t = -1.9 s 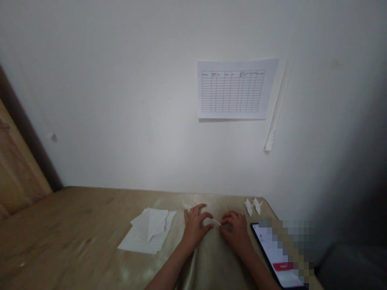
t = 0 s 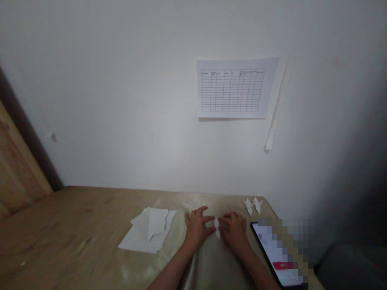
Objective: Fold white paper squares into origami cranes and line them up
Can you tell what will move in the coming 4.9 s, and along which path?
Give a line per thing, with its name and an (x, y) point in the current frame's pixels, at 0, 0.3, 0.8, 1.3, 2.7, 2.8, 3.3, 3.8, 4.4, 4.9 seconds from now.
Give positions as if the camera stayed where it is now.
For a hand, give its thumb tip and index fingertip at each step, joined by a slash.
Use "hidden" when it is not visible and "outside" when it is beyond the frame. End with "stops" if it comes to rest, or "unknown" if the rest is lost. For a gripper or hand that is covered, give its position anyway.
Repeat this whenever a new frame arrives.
left hand: (214, 229)/(216, 219) (214, 229)/(215, 218) (214, 229)/(217, 226) (215, 228)/(216, 228) stops
right hand: (221, 227)/(218, 220) (222, 227)/(219, 222) (222, 226)/(217, 224) (222, 228)/(217, 229) (220, 229)/(215, 231) (220, 229)/(215, 230) (221, 227)/(216, 229) (221, 227)/(216, 229) (221, 227)/(216, 229) (222, 229)/(219, 232)

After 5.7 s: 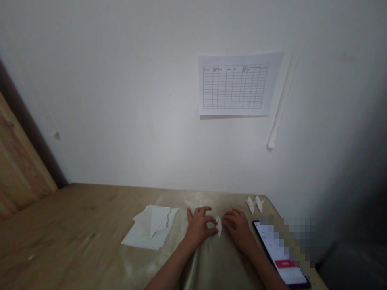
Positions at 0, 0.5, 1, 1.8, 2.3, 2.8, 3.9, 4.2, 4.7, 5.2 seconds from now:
left hand: (217, 232)/(217, 225) (217, 232)/(218, 218) (218, 232)/(218, 218) (215, 224)/(216, 217) (219, 220)/(221, 217) (219, 220)/(220, 218) (221, 224)/(220, 221) (221, 225)/(220, 222) (216, 224)/(219, 222) (217, 224)/(219, 223)

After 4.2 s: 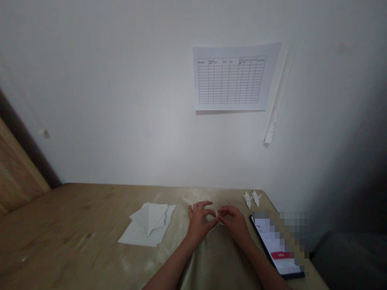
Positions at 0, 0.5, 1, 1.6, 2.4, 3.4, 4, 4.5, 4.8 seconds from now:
white origami crane: (218, 217) (217, 218) (217, 218) (218, 219) (215, 225) (216, 226) (219, 220) stops

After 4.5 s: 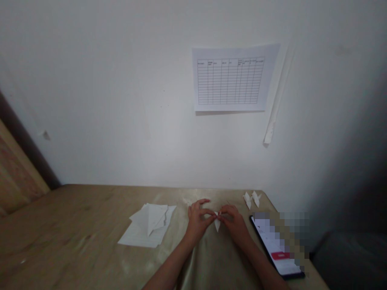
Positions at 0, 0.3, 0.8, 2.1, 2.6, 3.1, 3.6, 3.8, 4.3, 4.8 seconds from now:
white origami crane: (218, 222) (219, 222) (219, 223) (221, 222) (221, 222) (220, 223) (221, 222) (222, 222) (220, 219) (217, 212)

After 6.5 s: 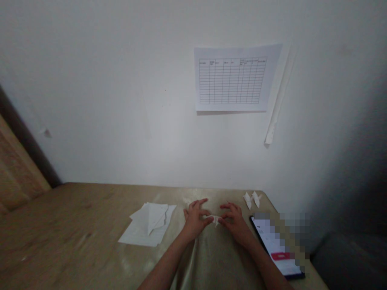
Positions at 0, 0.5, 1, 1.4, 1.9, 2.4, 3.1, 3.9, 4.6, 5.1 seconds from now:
white origami crane: (216, 220) (216, 220) (216, 219) (216, 218) (216, 218) (216, 215) (235, 205) (242, 202) stops
left hand: (212, 220)/(212, 219) (212, 220)/(211, 218) (211, 218)/(209, 216) (210, 217)/(210, 216) (210, 217)/(209, 217) (207, 212)/(208, 212) (206, 210)/(203, 205) (206, 210)/(204, 206) (206, 211)/(205, 208) (209, 221)/(209, 208)
right hand: (219, 219)/(220, 221) (220, 219)/(221, 223) (221, 219)/(222, 222) (222, 218)/(222, 221) (222, 217)/(223, 220) (224, 215)/(225, 218) (244, 207)/(244, 208) (247, 207)/(245, 210) (247, 207)/(244, 207) (222, 217)/(221, 204)

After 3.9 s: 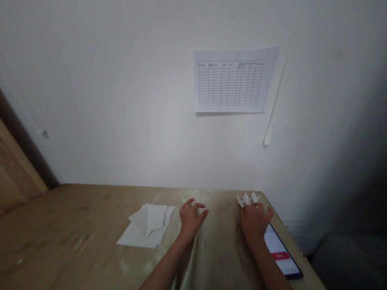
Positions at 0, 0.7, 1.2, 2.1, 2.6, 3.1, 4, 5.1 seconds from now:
white paper square: (156, 217) (156, 217) (156, 217) (157, 216) (157, 216) (156, 213) (205, 213) (212, 224)
left hand: (205, 211)/(203, 207) (206, 212)/(204, 209) (209, 221)/(208, 209) (165, 211)/(158, 211) (157, 210)/(156, 212) (163, 206)/(160, 211) (207, 220)/(208, 222) (208, 228)/(214, 217)
right hand: (246, 207)/(244, 211) (246, 207)/(243, 208) (221, 218)/(220, 204) (221, 221)/(219, 210) (221, 221)/(219, 210) (221, 221)/(219, 211) (224, 218)/(220, 209) (221, 221)/(214, 216)

